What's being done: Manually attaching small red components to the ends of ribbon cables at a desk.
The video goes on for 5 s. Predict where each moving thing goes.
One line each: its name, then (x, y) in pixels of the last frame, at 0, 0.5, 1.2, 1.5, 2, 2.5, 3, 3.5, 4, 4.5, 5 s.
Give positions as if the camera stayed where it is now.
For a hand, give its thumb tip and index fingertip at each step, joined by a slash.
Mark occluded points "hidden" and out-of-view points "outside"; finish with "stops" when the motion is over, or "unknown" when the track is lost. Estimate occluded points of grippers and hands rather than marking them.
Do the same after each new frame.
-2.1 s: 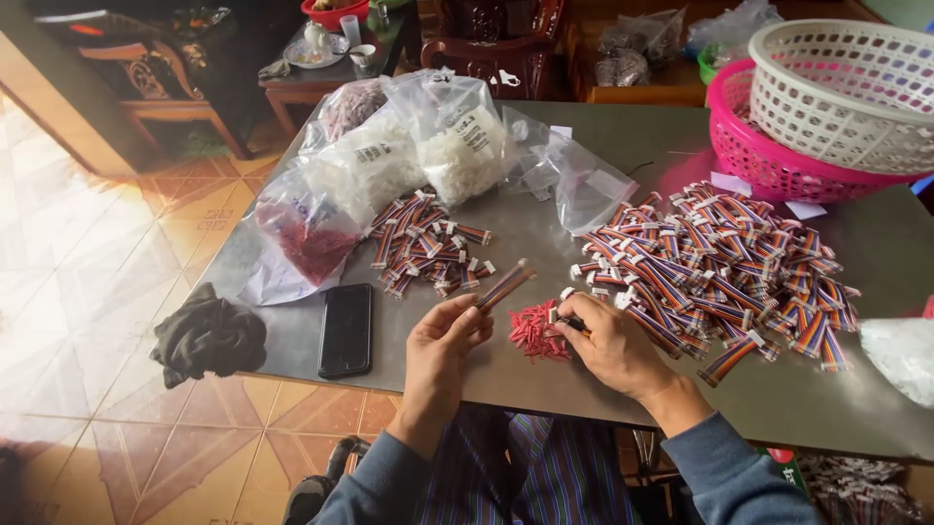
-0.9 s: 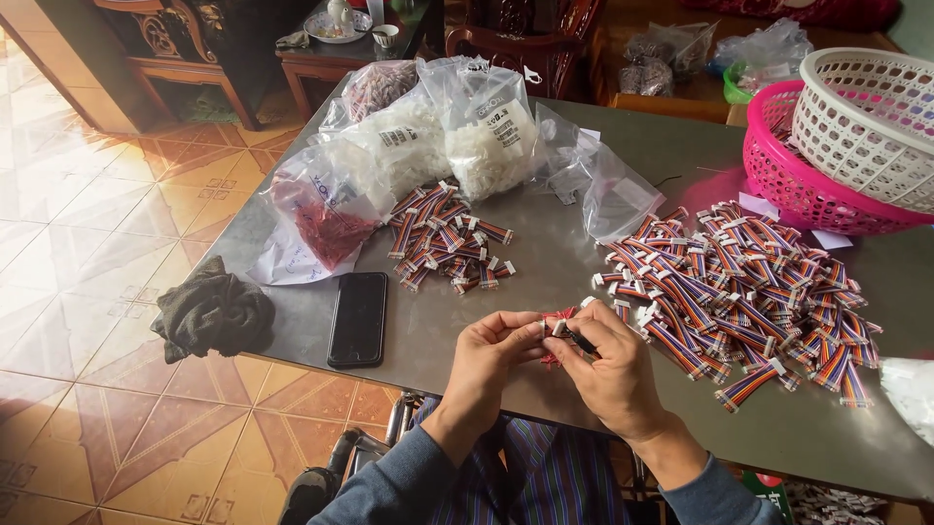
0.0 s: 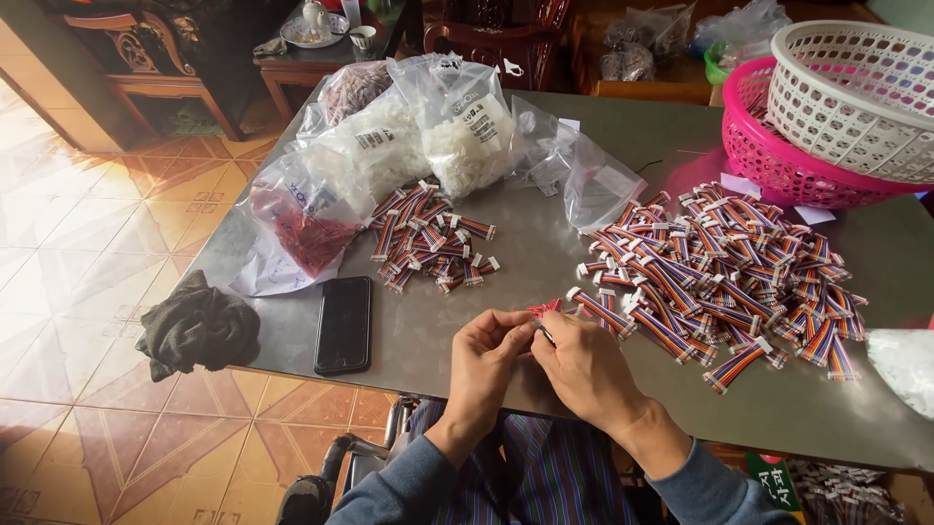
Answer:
small black tool with white tip: (544, 332) (564, 327) (600, 302) (588, 298) (598, 294) (595, 322) (562, 328) (564, 317) (548, 333) (577, 317) (619, 282)
striped ribbon cable: hidden hidden hidden hidden (497, 263) (549, 290) (537, 319) (537, 320) (558, 315) (549, 314) hidden
left hand: (533, 325)/(533, 322) (524, 325)/(526, 321) (502, 278)/(495, 263) (494, 254)/(477, 249) (466, 285)/(462, 268) (512, 310)/(510, 297) (530, 318)/(533, 306) (527, 319)/(530, 314) (540, 325)/(540, 314) (541, 327)/(541, 313) (472, 256)/(471, 242)
right hand: (548, 336)/(564, 353) (540, 341)/(558, 313) (593, 311)/(595, 313) (585, 313)/(586, 304) (595, 303)/(587, 292) (562, 322)/(559, 314) (542, 327)/(544, 312) (543, 338)/(542, 319) (547, 335)/(562, 353) (575, 327)/(569, 318) (605, 292)/(606, 284)

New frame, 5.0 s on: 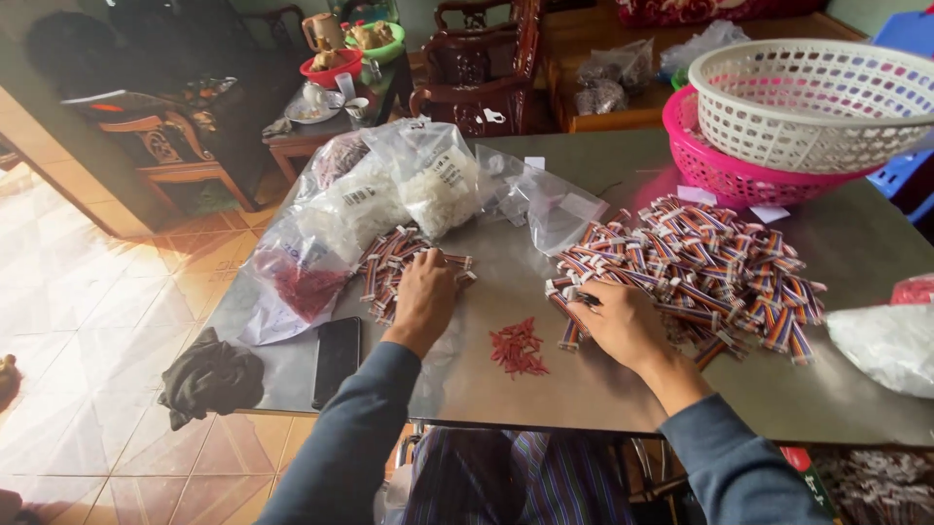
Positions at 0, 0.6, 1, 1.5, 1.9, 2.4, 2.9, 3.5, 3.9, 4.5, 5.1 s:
small black tool with white tip: (582, 298) (541, 332) (556, 323) (527, 333) (510, 356) (522, 351) (522, 354) (516, 356) (553, 328) (558, 343) (552, 340)
striped ribbon cable: hidden (479, 287) (496, 315) (505, 330) (495, 349) (509, 344) (522, 340) (531, 334) (525, 337) hidden hidden
striped ribbon cable: hidden hidden (451, 306) (451, 306) (451, 306) (451, 306) (451, 306) (451, 306) (451, 306) (457, 300) (464, 291)
left hand: (455, 290)/(452, 278) (447, 309)/(449, 293) (473, 340)/(477, 326) (489, 339)/(492, 330) (492, 344)/(497, 342) (494, 346)/(496, 341) (499, 348)/(501, 345) (501, 346)/(501, 336) (511, 347)/(506, 332) (488, 307)/(483, 296) (464, 330)/(462, 323)
right hand: (570, 308)/(572, 300) (543, 341)/(544, 339) (553, 331)/(541, 328) (518, 335)/(505, 311) (495, 358)/(488, 340) (516, 354)/(539, 366) (527, 356)/(541, 371) (513, 357)/(533, 371) (550, 340)/(549, 335) (551, 360)/(541, 345) (555, 353)/(549, 346)

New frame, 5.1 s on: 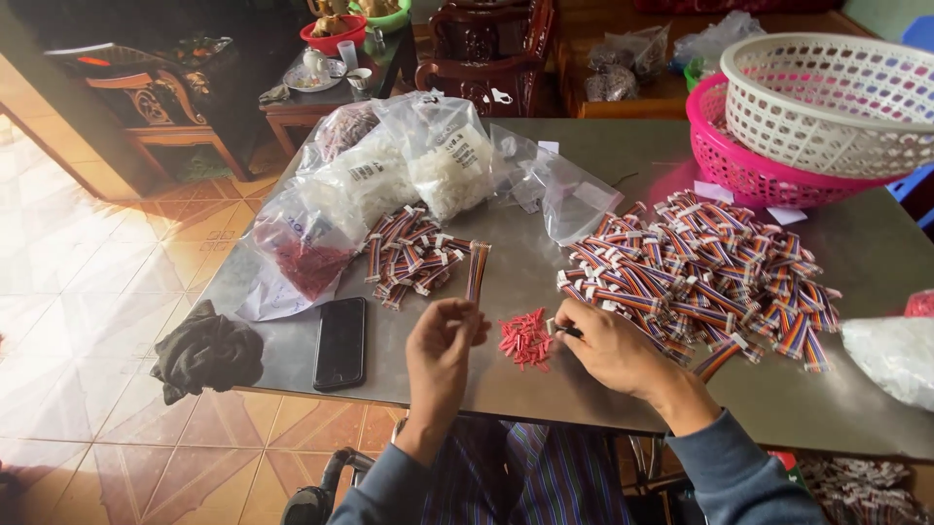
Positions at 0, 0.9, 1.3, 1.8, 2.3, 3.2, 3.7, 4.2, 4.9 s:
small black tool with white tip: (563, 328) (550, 327) (543, 330) (542, 335) (530, 345) (528, 334) (531, 333) (542, 332) (556, 331)
striped ribbon cable: (477, 274) (520, 322) (518, 326) (518, 328) (510, 339) (538, 316) (537, 313) hidden hidden
left hand: (476, 314)/(473, 306) (504, 328)/(508, 317) (504, 330)/(511, 318) (505, 331)/(511, 324) (504, 332)/(515, 327) (517, 334)/(518, 331) (508, 329)/(511, 325) (472, 278)/(458, 243) (483, 287)/(482, 279)
right hand: (565, 341)/(560, 334) (532, 330)/(524, 309) (527, 332)/(520, 312) (517, 336)/(516, 320) (520, 348)/(500, 320) (536, 339)/(547, 355) (527, 333)/(545, 347) (618, 286)/(633, 257) (547, 349)/(550, 343)

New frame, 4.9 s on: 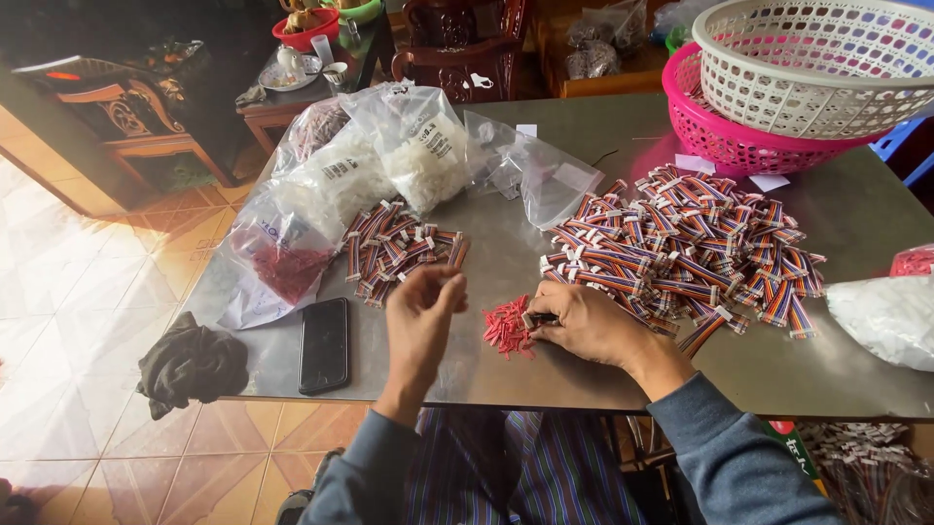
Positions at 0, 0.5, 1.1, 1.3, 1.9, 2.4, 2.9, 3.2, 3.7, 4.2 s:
small black tool with white tip: (540, 318) (538, 312) (541, 299) (535, 310) (513, 323) (520, 319) (508, 321) (542, 304) (561, 304) (548, 307)
striped ribbon cable: (457, 255) (484, 279) (496, 283) (510, 292) (496, 319) (502, 317) (519, 306) (514, 308) hidden hidden
left hand: (461, 279)/(460, 271) (459, 305)/(459, 291) (467, 306)/(468, 297) (479, 312)/(479, 302) (489, 319)/(497, 310) (490, 319)/(494, 312) (489, 319)/(493, 316) (487, 317)/(488, 311) (416, 271)/(414, 268) (413, 292)/(416, 279)
right hand: (532, 337)/(534, 331) (539, 326)/(533, 320) (526, 312)/(513, 305) (505, 320)/(497, 310) (493, 330)/(492, 311) (516, 322)/(538, 333) (510, 324)/(526, 335) (537, 311)/(547, 316) (554, 321)/(547, 306) (546, 327)/(544, 317)

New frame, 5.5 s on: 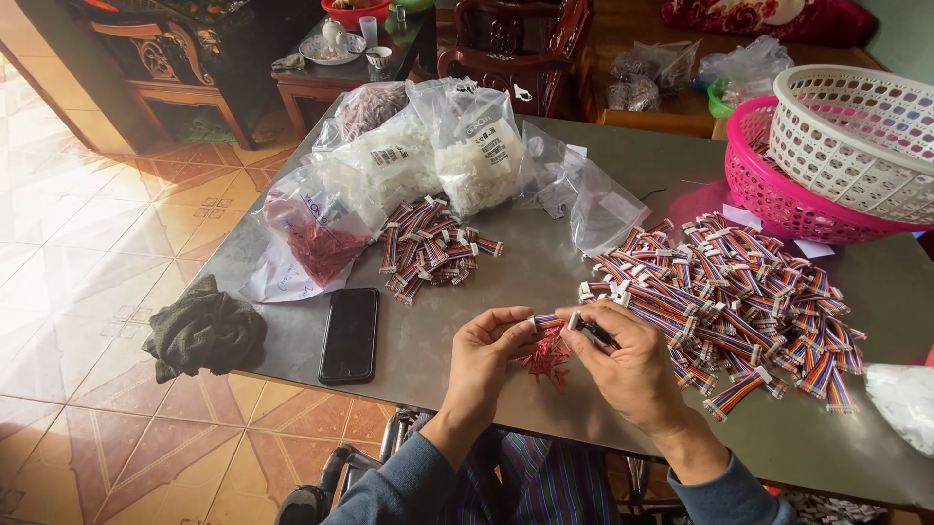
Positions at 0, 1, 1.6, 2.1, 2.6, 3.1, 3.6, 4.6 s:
small black tool with white tip: (593, 330) (557, 339) (578, 323) (636, 294) (574, 350) (576, 339) (585, 333) (564, 335)
striped ribbon cable: hidden hidden hidden hidden hidden (514, 298) (536, 298) (540, 329)
left hand: (531, 322)/(532, 314) (537, 333)/(538, 326) (531, 333)/(534, 328) (473, 262)/(473, 241) (485, 204)/(491, 192) (481, 310)/(484, 299) (501, 314)/(502, 302) (527, 329)/(528, 322)
right hand: (566, 332)/(556, 314) (556, 340)/(574, 360) (550, 346)/(565, 301) (623, 300)/(625, 307) (570, 372)/(559, 359) (578, 346)/(564, 336) (564, 336)/(549, 325) (553, 337)/(572, 360)

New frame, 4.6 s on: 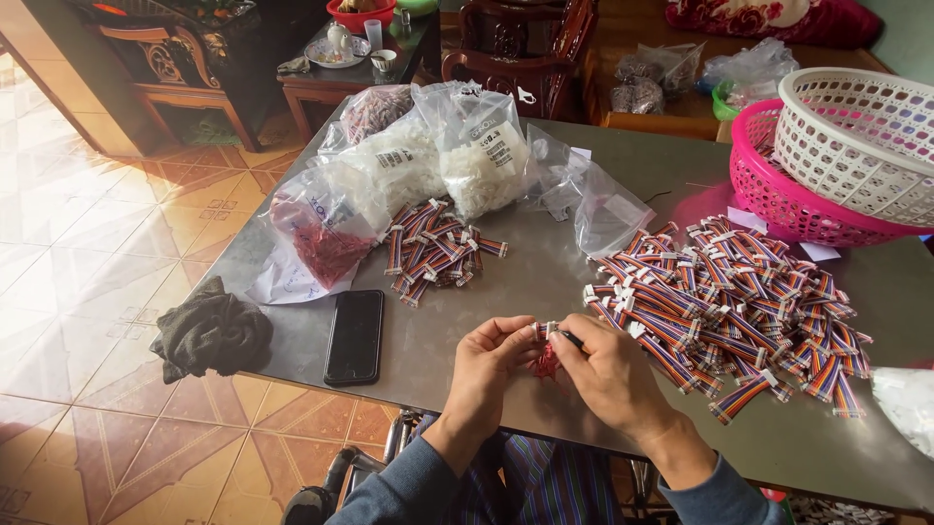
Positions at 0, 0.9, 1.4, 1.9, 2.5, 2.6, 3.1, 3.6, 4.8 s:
small black tool with white tip: (568, 335) (618, 301) (614, 319) (580, 340) (606, 316) (610, 316) (621, 312) (594, 334) (568, 340)
striped ribbon cable: (544, 330) (598, 296) hidden hidden hidden hidden hidden hidden hidden
striped ribbon cable: hidden hidden hidden hidden hidden hidden (536, 296) (556, 305) (549, 333)
left hand: (531, 329)/(532, 323) (509, 314)/(503, 302) (435, 279)/(439, 273) (450, 322)/(457, 305) (476, 274)/(489, 250) (487, 273)/(502, 255) (508, 321)/(505, 310) (523, 323)/(523, 313) (537, 332)/(536, 326)
right hand: (557, 337)/(576, 360) (617, 315)/(613, 301) (609, 337)/(603, 327) (577, 359)/(585, 360) (594, 332)/(588, 329) (592, 328)/(581, 327) (592, 322)/(584, 311) (567, 333)/(558, 321) (560, 339)/(578, 359)

